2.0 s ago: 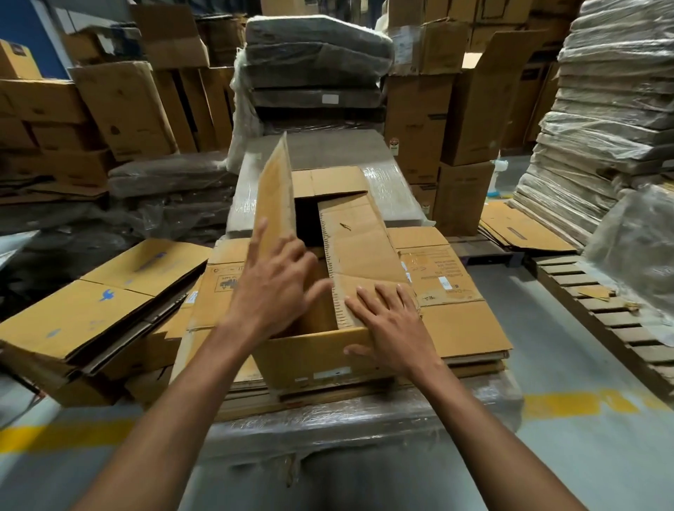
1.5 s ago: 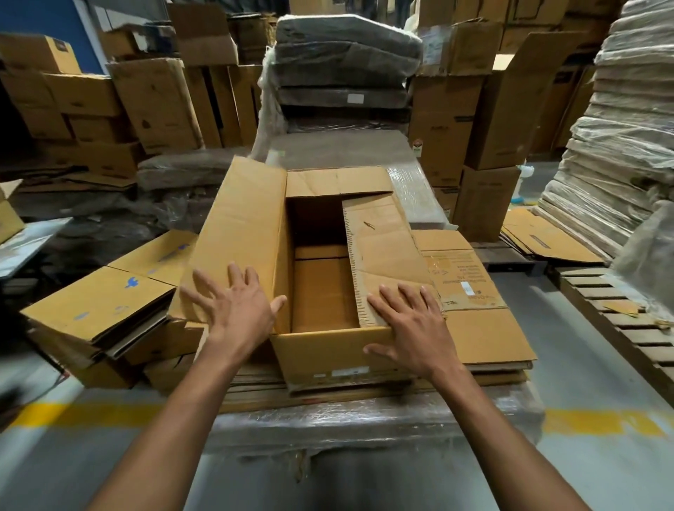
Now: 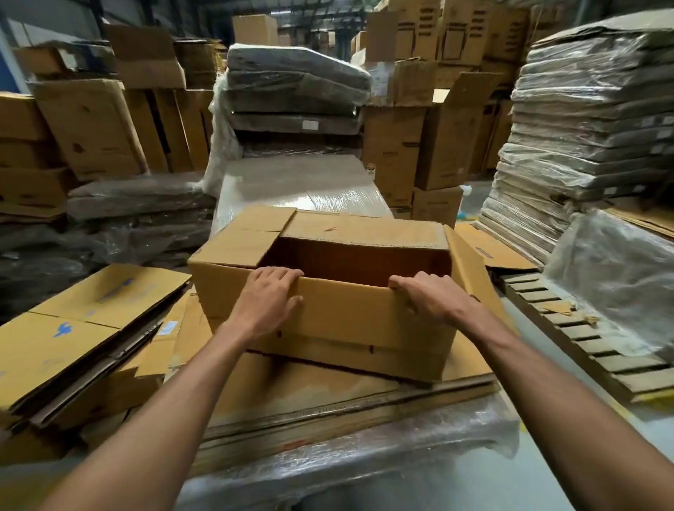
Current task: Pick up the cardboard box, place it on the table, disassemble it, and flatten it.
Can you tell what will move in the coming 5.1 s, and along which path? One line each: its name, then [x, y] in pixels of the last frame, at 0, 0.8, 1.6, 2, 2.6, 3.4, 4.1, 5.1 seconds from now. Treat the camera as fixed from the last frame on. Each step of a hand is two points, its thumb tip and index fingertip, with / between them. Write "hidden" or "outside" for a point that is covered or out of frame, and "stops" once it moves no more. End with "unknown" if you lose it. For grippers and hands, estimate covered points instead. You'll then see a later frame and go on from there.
brown boAt cardboard box: [337, 290] [359, 303] [350, 304] [359, 305] [369, 336] [358, 317] [362, 328] hidden
left hand: [304, 294]/[302, 268] [348, 350]/[333, 335] [242, 303]/[218, 281] [229, 311]/[217, 282] [234, 335]/[210, 297] [229, 345]/[203, 309] [223, 336]/[208, 308] unknown
right hand: [405, 301]/[391, 289] [356, 341]/[365, 340] [362, 353]/[371, 351] [362, 352]/[370, 351] [352, 324]/[361, 322] [329, 253]/[323, 214] [330, 267]/[322, 231] unknown

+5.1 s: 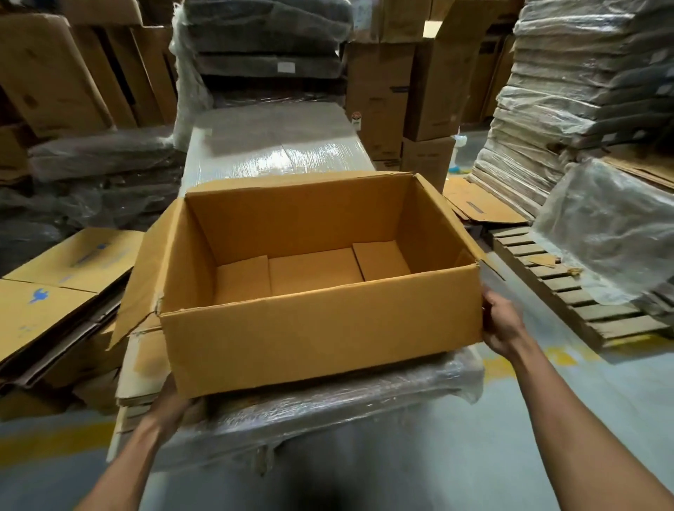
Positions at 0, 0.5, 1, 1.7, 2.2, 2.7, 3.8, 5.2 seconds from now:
brown boAt cardboard box: hidden hidden [304, 265] [296, 271] [296, 271] [298, 267] [290, 284] [283, 258]

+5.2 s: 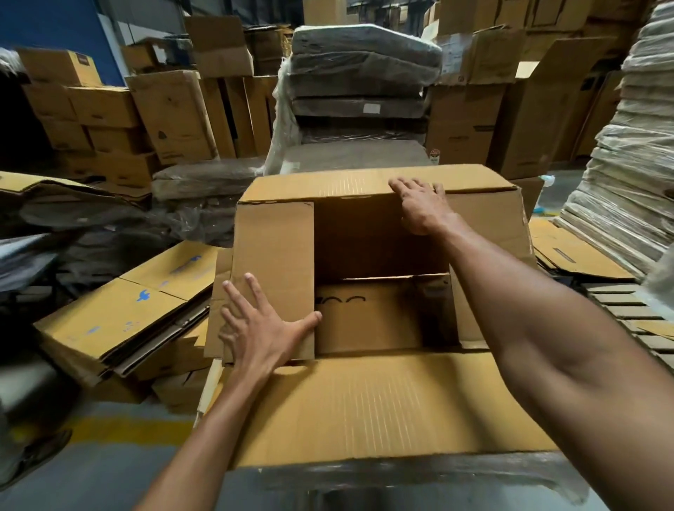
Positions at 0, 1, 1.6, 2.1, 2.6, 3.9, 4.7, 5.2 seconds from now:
brown boAt cardboard box: [374, 300] [395, 278] [398, 274] [424, 279] [442, 273] [452, 280] [541, 236] [433, 316]
left hand: [317, 312]/[246, 272] [317, 279]/[254, 247] [325, 254]/[271, 245] [328, 238]/[327, 253] [327, 249]/[329, 242] [357, 348]/[354, 333] [440, 188]/[431, 196] [306, 280]/[308, 280]
right hand: [409, 212]/[392, 176] [526, 273]/[538, 249] [558, 306]/[557, 286] [514, 319]/[538, 305] [511, 275]/[557, 270] [558, 154]/[523, 178] [496, 340]/[470, 350] [480, 372]/[462, 383]

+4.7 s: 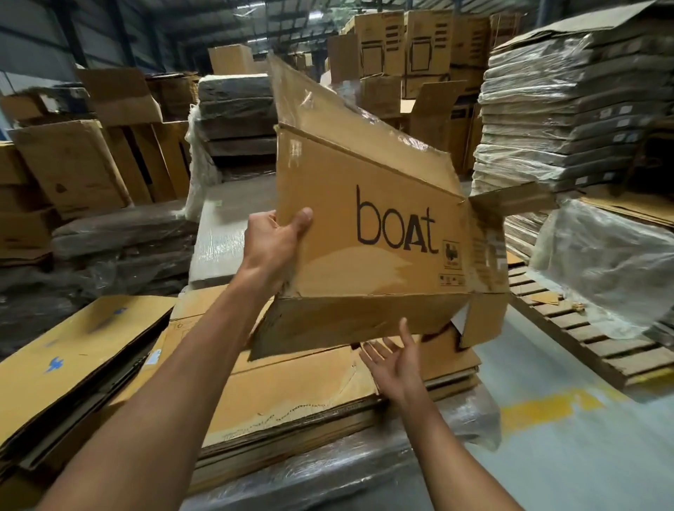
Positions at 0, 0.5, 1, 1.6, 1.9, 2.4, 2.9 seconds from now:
brown boAt cardboard box: [388, 232] [345, 313] [329, 341] [323, 327] [305, 330] [298, 331] [297, 333]
left hand: [313, 207]/[309, 214] [226, 303]/[230, 303] [212, 400]/[237, 390] [290, 373]/[295, 380] [228, 396]/[231, 397] [227, 407]/[228, 410] [233, 410]/[237, 432]
right hand: [393, 321]/[381, 337] [388, 351]/[384, 368] [385, 379]/[393, 395] [350, 355]/[367, 356] [387, 359]/[385, 364] [372, 375]/[383, 377] [362, 376]/[361, 387]

